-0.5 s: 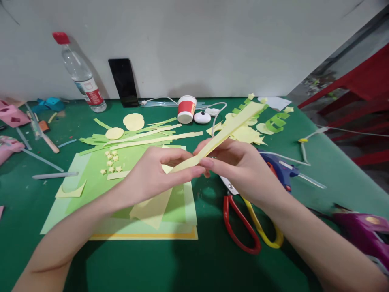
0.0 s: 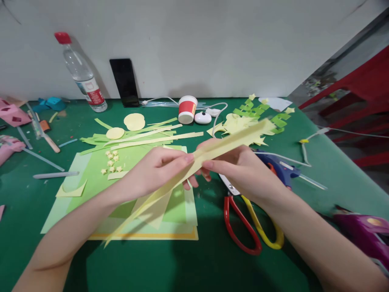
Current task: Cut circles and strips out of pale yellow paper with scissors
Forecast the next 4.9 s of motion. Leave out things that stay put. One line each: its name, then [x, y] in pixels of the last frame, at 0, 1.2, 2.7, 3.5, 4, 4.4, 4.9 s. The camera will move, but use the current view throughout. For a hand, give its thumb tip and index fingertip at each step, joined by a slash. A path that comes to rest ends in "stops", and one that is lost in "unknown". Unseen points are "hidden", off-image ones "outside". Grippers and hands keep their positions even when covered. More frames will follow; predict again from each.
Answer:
long pale yellow paper strip: [193, 165] [212, 137] [200, 153] [212, 122] [201, 155] [201, 149] [195, 171]
left hand: [199, 159]/[200, 183] [181, 159]/[186, 156] [189, 160]/[194, 160] [153, 132]/[159, 118] [196, 166]/[197, 153] [185, 157]/[190, 155] [185, 174]/[186, 177]
right hand: [196, 163]/[194, 162] [238, 149]/[236, 113] [190, 158]/[194, 154] [240, 111]/[245, 120] [203, 154]/[193, 170] [232, 138]/[218, 150] [205, 168]/[197, 170]

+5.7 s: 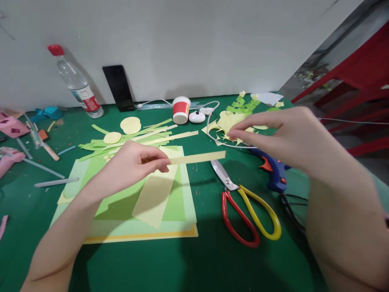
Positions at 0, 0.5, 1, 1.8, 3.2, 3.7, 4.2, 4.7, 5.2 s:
long pale yellow paper strip: [182, 160] [186, 166] [191, 157] [193, 175] [182, 173] [159, 174] [162, 177] [170, 182] [138, 146]
scissors with red and yellow handles: [231, 187] [231, 187] [231, 187] [231, 187] [231, 187] [231, 187] [231, 187] [235, 192] [246, 198]
left hand: [169, 162]/[169, 172] [170, 169]/[171, 180] [141, 143]/[146, 137] [185, 176]/[181, 187] [143, 157]/[155, 152] [173, 194]/[167, 206] [172, 196]/[171, 208] [176, 203]/[179, 218] [146, 157]/[154, 165]
right hand: [227, 134]/[226, 142] [203, 161]/[201, 170] [225, 153]/[218, 161] [192, 172]/[190, 179] [189, 171]/[189, 183] [162, 177]/[159, 173] [174, 181]/[172, 175] [235, 206]/[234, 192] [256, 207]/[241, 206]

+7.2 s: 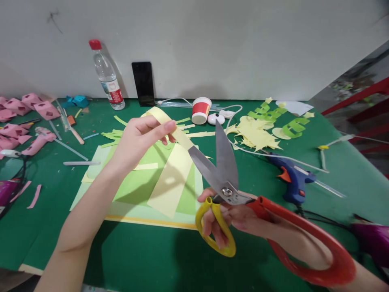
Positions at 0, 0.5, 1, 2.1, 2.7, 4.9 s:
long pale yellow paper strip: [163, 118] [176, 131] [177, 130] [178, 132] [178, 133] [181, 146]
scissors with red and yellow handles: [229, 194] [228, 195] [232, 195] [226, 198] [225, 198] [228, 207]
left hand: [174, 124]/[175, 138] [196, 151]/[192, 158] [204, 165]/[203, 161] [202, 166]/[202, 166] [202, 168]/[205, 150] [201, 169]/[206, 165]
right hand: [225, 212]/[205, 207] [229, 214]/[207, 211] [238, 212]/[209, 206] [223, 211]/[205, 213] [228, 218]/[202, 208] [227, 233]/[202, 214]

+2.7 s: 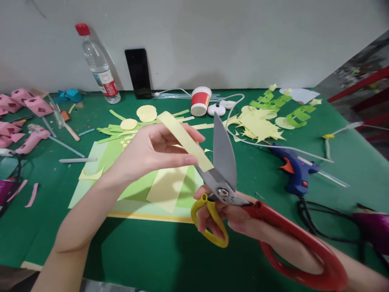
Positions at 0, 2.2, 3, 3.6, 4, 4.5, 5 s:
long pale yellow paper strip: [172, 124] [175, 138] [177, 143] [179, 138] [178, 141] stops
scissors with red and yellow handles: [224, 195] [228, 203] [230, 205] [235, 206] [238, 206] [236, 205] [234, 204]
left hand: [199, 162]/[202, 143] [198, 163]/[203, 159] [201, 173]/[207, 168] [194, 153]/[193, 156] [199, 164]/[202, 160] [202, 168]/[205, 164] [199, 170]/[204, 165]
right hand: [227, 214]/[201, 204] [227, 229]/[201, 210] [220, 218]/[205, 221] unknown

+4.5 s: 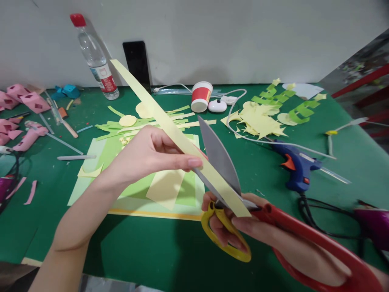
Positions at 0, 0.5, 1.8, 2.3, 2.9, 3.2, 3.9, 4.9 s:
long pale yellow paper strip: [174, 133] [176, 136] [110, 87] [143, 103] [170, 117] [193, 135] [196, 124] [195, 135]
scissors with red and yellow handles: [237, 203] [235, 201] [232, 166] [233, 161] [238, 167] stops
left hand: [202, 165]/[206, 161] [199, 166]/[204, 161] [129, 75]/[139, 83] [183, 116]/[187, 128] [200, 137]/[202, 129] [198, 140]/[196, 143] [201, 150]/[193, 145] [208, 145]/[199, 145]
right hand: [224, 214]/[209, 218] [223, 211]/[220, 227] [238, 175]/[236, 175] [232, 164]/[235, 161] [203, 157]/[204, 161] [207, 154]/[208, 159] [199, 168]/[207, 166] [196, 179]/[208, 175]

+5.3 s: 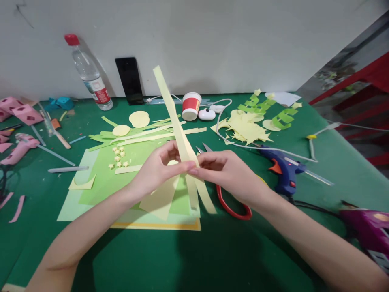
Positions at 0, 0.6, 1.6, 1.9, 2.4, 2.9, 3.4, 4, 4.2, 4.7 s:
long pale yellow paper strip: [184, 146] [171, 156] [196, 164] [197, 166] [199, 164] [200, 165] [201, 168] [202, 173] [202, 176] [202, 173]
left hand: [197, 164]/[193, 154] [168, 134]/[168, 133] [196, 167]/[185, 181] [199, 176]/[182, 191] [200, 177]/[179, 193] [201, 183]/[185, 198] [200, 179]/[190, 201] [200, 185]/[190, 203] [200, 185]/[192, 204] [202, 177]/[191, 196]
right hand: [184, 175]/[191, 178] [179, 217]/[199, 214] [194, 169]/[211, 186] [197, 175]/[211, 193] [200, 174]/[217, 192] [202, 175]/[205, 194] [201, 176]/[204, 199] [203, 182]/[207, 208] [202, 181]/[212, 210] [201, 175]/[215, 200]

